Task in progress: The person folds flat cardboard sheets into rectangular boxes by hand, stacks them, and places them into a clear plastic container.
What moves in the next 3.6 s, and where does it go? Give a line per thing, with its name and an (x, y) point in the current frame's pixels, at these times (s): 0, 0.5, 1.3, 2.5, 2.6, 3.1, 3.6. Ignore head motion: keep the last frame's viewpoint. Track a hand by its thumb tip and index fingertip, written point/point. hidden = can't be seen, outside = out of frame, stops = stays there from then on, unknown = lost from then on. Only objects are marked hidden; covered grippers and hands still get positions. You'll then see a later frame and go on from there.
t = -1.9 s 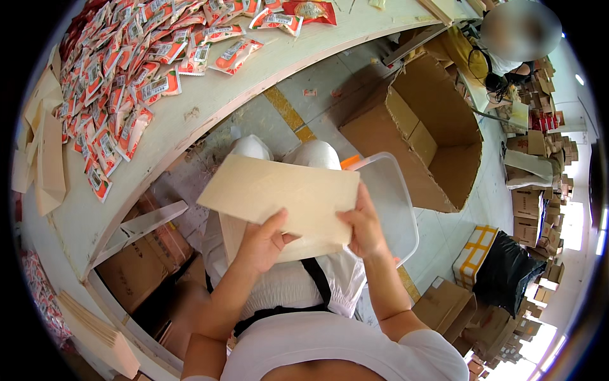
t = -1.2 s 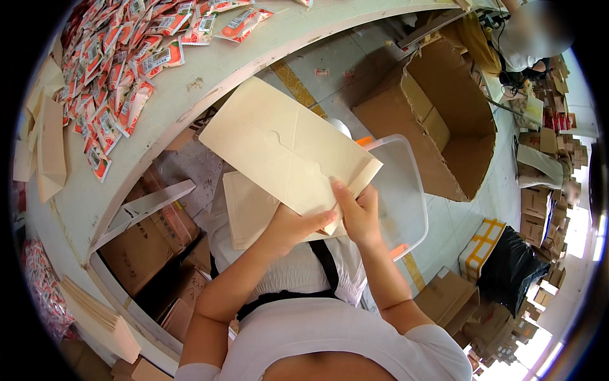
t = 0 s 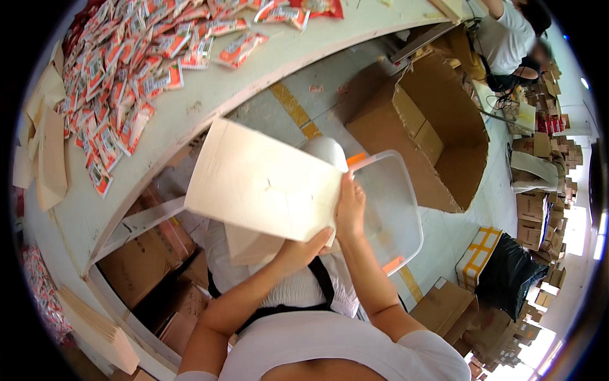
cream die-cut cardboard box blank: (268, 183) (308, 216) (312, 107) (318, 103) (311, 119) (302, 122) (295, 118)
left hand: (327, 231)/(328, 226) (301, 258)/(303, 249) (271, 195)/(276, 178) (308, 235)/(304, 197) (311, 232)/(299, 188) (299, 217)/(282, 191) (297, 199)/(280, 166)
right hand: (350, 174)/(333, 183) (382, 170)/(371, 186) (346, 235)/(372, 184) (346, 204)/(360, 201) (346, 203)/(360, 205) (339, 208)/(352, 207) (343, 185)/(367, 165)

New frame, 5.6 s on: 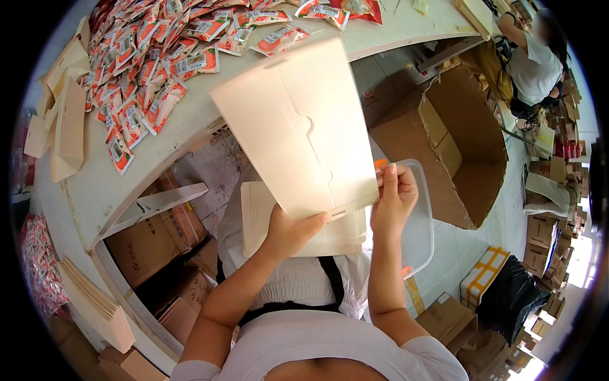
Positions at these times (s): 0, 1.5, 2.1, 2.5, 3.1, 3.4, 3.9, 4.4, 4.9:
cream die-cut cardboard box blank: (304, 138) (304, 187) (319, 189) (310, 175) (305, 184) (307, 181) (290, 209) (297, 214) (289, 210)
left hand: (322, 214)/(320, 194) (299, 209)/(304, 190) (305, 211)/(304, 203) (307, 196)/(306, 181) (276, 180)/(287, 177) (292, 181)/(297, 177) (259, 170)/(296, 156) (259, 179)/(287, 153) (260, 192)/(276, 161)
right hand: (391, 165)/(381, 170) (332, 204)/(358, 161) (350, 188)/(358, 166) (288, 224)/(306, 185) (316, 203)/(319, 190) (319, 201)/(319, 177) (287, 248)/(286, 229) (287, 259)/(282, 207) (272, 262)/(266, 210)

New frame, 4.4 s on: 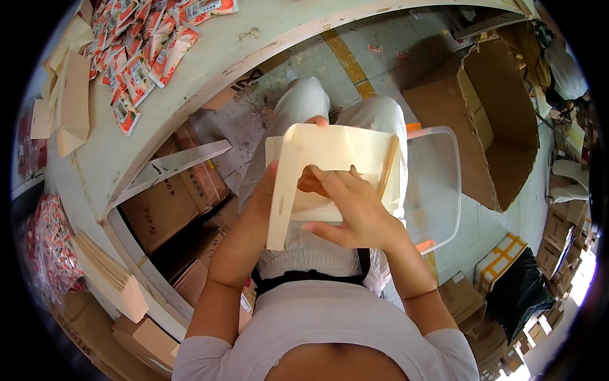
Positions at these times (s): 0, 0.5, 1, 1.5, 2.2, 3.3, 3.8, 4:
cream die-cut cardboard box blank: (328, 176) (319, 171) (321, 180) (318, 178) (310, 173) (311, 174) stops
left hand: (285, 134)/(319, 105) (287, 149)/(306, 114) (288, 146)/(301, 126) (276, 131)/(281, 99) (290, 128)/(322, 115) (274, 159)/(300, 126) (274, 173)/(295, 127) (270, 179)/(291, 131)
right hand: (313, 227)/(312, 167) (296, 230)/(293, 170) (286, 240)/(294, 182) (277, 229)/(295, 183) (295, 227)/(289, 195) (309, 217)/(314, 209) (309, 213)/(304, 196) (310, 212)/(306, 200)

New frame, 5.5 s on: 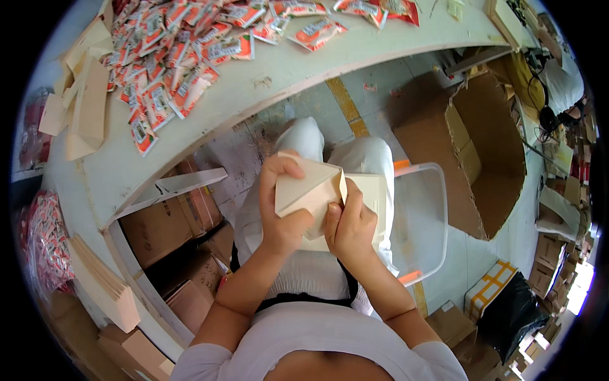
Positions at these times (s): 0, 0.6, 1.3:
cream die-cut cardboard box blank: (310, 190) (310, 193) (86, 103)
left hand: (307, 212)/(295, 173) (304, 219)/(279, 164) (79, 161)/(55, 130)
right hand: (328, 203)/(347, 174) (343, 209)/(329, 180) (344, 227)/(368, 121)

